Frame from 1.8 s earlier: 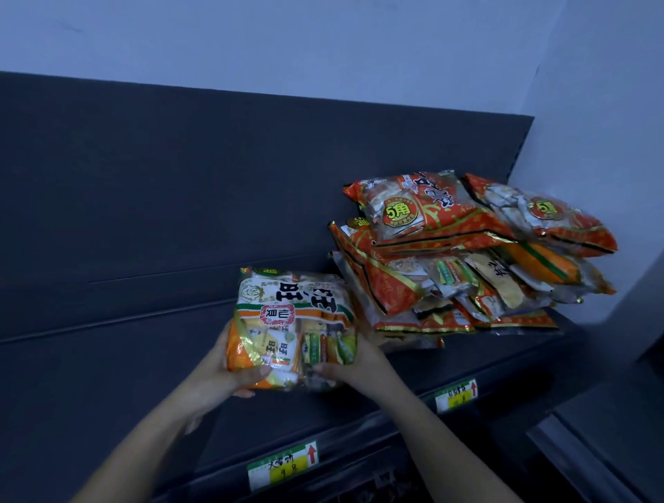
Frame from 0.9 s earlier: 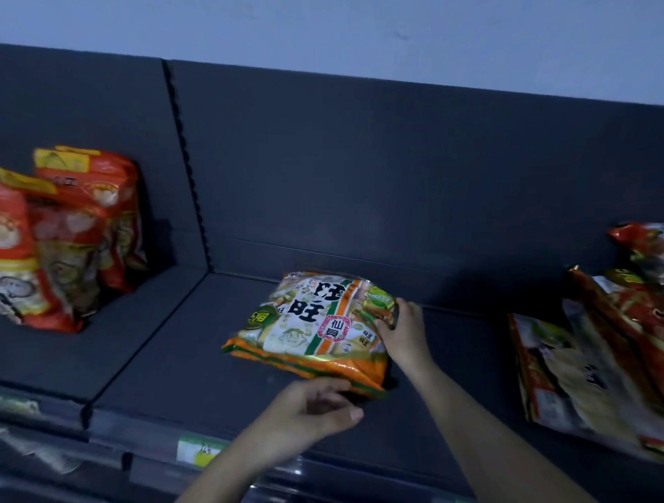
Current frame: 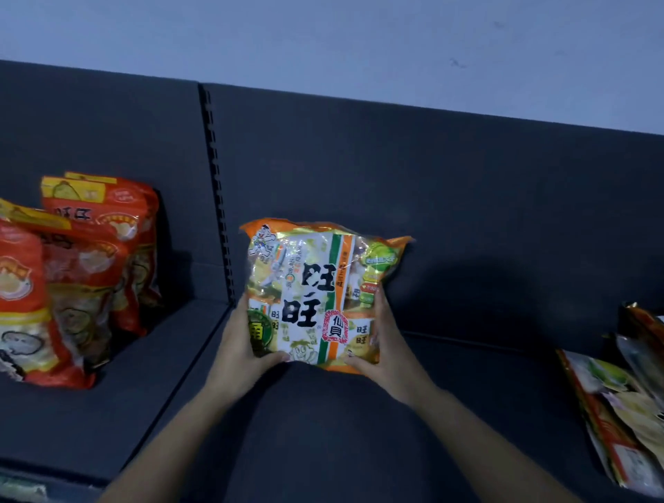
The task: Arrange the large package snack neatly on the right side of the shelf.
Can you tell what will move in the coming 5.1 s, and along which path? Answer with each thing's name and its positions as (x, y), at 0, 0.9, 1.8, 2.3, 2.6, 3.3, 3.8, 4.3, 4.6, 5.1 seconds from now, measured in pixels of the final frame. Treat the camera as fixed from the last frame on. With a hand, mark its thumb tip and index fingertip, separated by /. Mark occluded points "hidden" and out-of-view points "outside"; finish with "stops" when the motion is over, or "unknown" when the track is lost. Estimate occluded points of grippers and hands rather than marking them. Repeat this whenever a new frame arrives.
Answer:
orange and white senbei rice cracker bag: (314, 296) (307, 239) stops
orange and white senbei rice cracker bag: outside outside outside outside outside outside outside outside outside (534, 337)
left hand: (294, 356)/(261, 288) (600, 374)/(582, 315) outside outside outside outside outside outside (648, 355)/(637, 352) (499, 409)/(462, 367)
right hand: (342, 359)/(375, 281) (626, 382)/(651, 320) outside outside outside unknown

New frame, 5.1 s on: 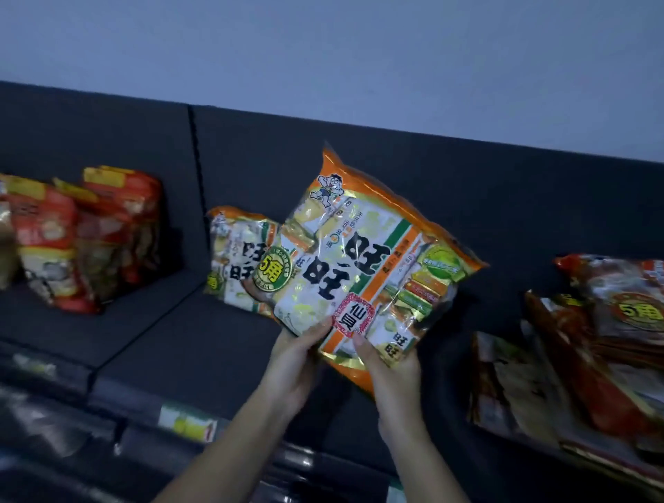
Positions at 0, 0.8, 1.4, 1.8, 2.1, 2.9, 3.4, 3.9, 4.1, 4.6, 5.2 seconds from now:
orange and white senbei rice cracker bag: (355, 270) (260, 286) (247, 275) stops
left hand: (334, 321)/(333, 304) (208, 302)/(203, 277) (204, 294)/(193, 260) (370, 393)/(374, 333) (483, 453)/(495, 383) (585, 399)/(596, 323) unknown
right hand: (351, 341)/(374, 315) (263, 315)/(295, 301) (259, 322)/(304, 302) (413, 420)/(450, 372) outside outside outside outside outside outside outside

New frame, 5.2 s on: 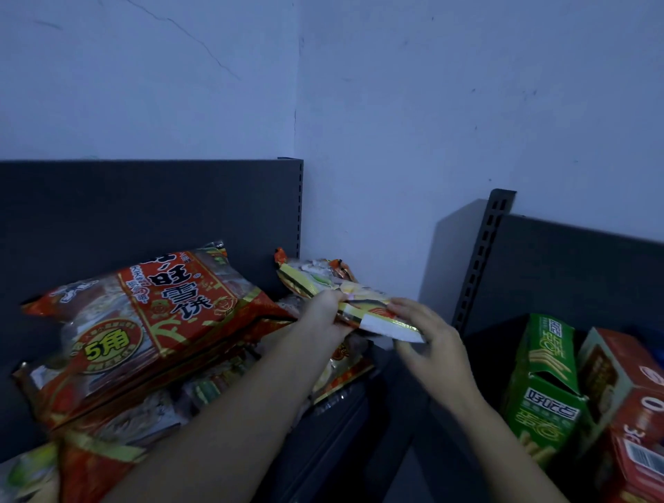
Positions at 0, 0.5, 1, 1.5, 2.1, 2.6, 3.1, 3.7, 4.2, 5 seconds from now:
white and gold big snow cracker bag: (351, 303) (311, 270) outside outside outside outside outside stops
red snow cracker bag: (150, 316) (150, 316) (150, 316) (150, 316) (150, 316) (150, 316) (150, 316) (155, 316) (208, 261) (282, 269)
left hand: (353, 298)/(358, 299) (287, 309)/(279, 283) outside unknown
right hand: (392, 340)/(381, 307) (342, 325)/(342, 302) outside/(5, 309) outside outside outside outside (209, 331)/(245, 267) (242, 303)/(250, 258) (308, 296)/(314, 267)

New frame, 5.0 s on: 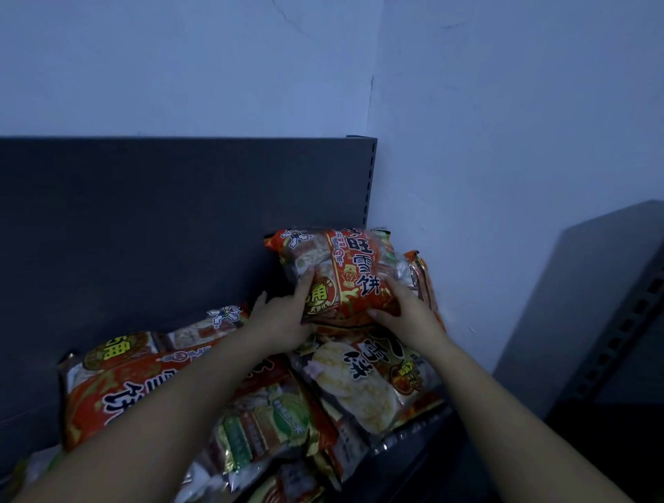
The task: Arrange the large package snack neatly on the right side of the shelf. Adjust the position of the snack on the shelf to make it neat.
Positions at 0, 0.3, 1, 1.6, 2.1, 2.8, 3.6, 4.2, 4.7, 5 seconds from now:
red snow cracker bag: (340, 275) (343, 281) (342, 319) stops
white and gold big snow cracker bag: (365, 375) (365, 375) (365, 375) (363, 375) (402, 376) (547, 362) (165, 405) (206, 391) (97, 427) outside
left hand: (320, 322)/(308, 261) (316, 338)/(289, 257) outside/(335, 418) (332, 497)/(338, 424) (346, 495)/(341, 407) (434, 394)/(442, 317) outside/(166, 408) (194, 326)/(158, 334) (54, 383)/(50, 372) outside
right hand: (369, 310)/(379, 273) (382, 328)/(405, 281) (406, 440)/(428, 386) (396, 407)/(414, 350) (443, 380)/(468, 330) (590, 310)/(612, 264) (298, 366)/(324, 337) (235, 404)/(229, 463) (144, 458)/(203, 360) outside

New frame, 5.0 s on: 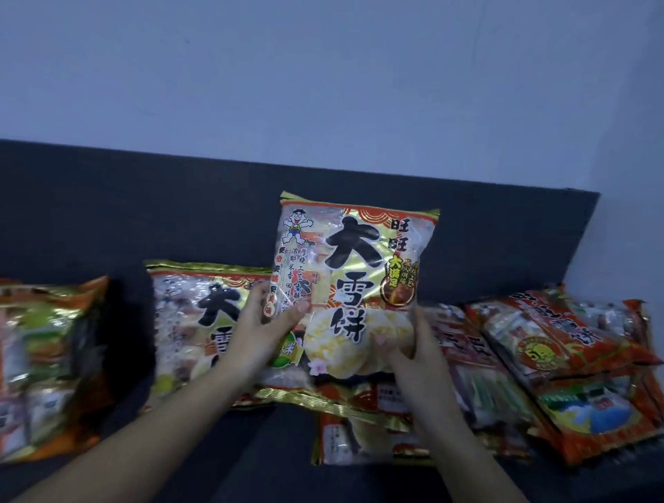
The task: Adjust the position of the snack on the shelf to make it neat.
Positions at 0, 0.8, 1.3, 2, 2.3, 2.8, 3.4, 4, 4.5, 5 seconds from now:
white and gold big snow cracker bag: (348, 301) (217, 370) (220, 366) (225, 358) (234, 347) (248, 336) (208, 347) stops
large red snow cracker bag: (472, 368) (472, 368) (472, 368) (472, 368) (472, 368) (472, 368) (472, 368) (447, 357) (565, 290) (568, 299)
left hand: (307, 306)/(292, 283) (176, 423)/(122, 370) (176, 409)/(141, 366) (180, 416)/(157, 379) (173, 410)/(140, 383) (185, 439)/(140, 388) (334, 442)/(339, 420) (419, 356)/(393, 322) (532, 291)/(487, 260) (573, 305)/(530, 272)
right hand: (375, 330)/(398, 290) (227, 409)/(259, 362) (230, 395)/(270, 360) (232, 394)/(274, 363) (226, 401)/(261, 376) (219, 423)/(277, 382) (412, 496)/(411, 472) (465, 360)/(479, 359) (583, 278)/(612, 263) (578, 284)/(593, 281)

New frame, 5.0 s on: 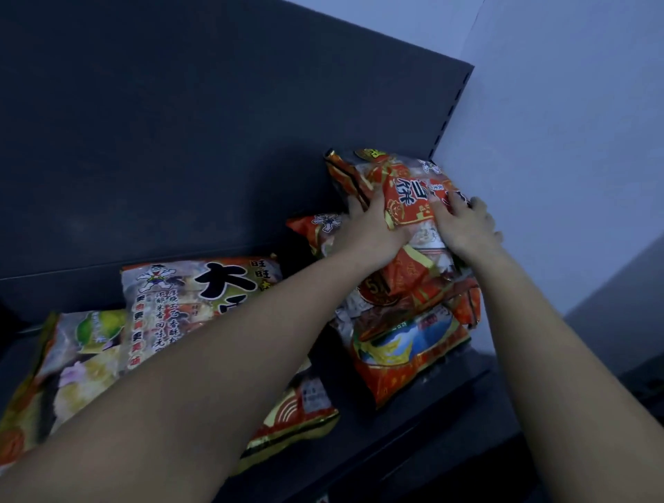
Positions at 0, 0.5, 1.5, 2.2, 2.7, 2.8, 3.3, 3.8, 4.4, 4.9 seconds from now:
large red snow cracker bag: (410, 218) (405, 218) (379, 257) stops
white and gold big snow cracker bag: (223, 322) (223, 322) (223, 322) (222, 350) (135, 332) (90, 323) outside outside outside outside
left hand: (418, 223)/(380, 177) (419, 229)/(377, 190) (62, 363)/(48, 307) (159, 403)/(139, 360) outside outside unknown
right hand: (430, 193)/(448, 188) (425, 195)/(438, 197) (238, 319)/(275, 272) (220, 382)/(247, 375) (112, 395)/(187, 356) (38, 412)/(155, 344) outside outside outside outside

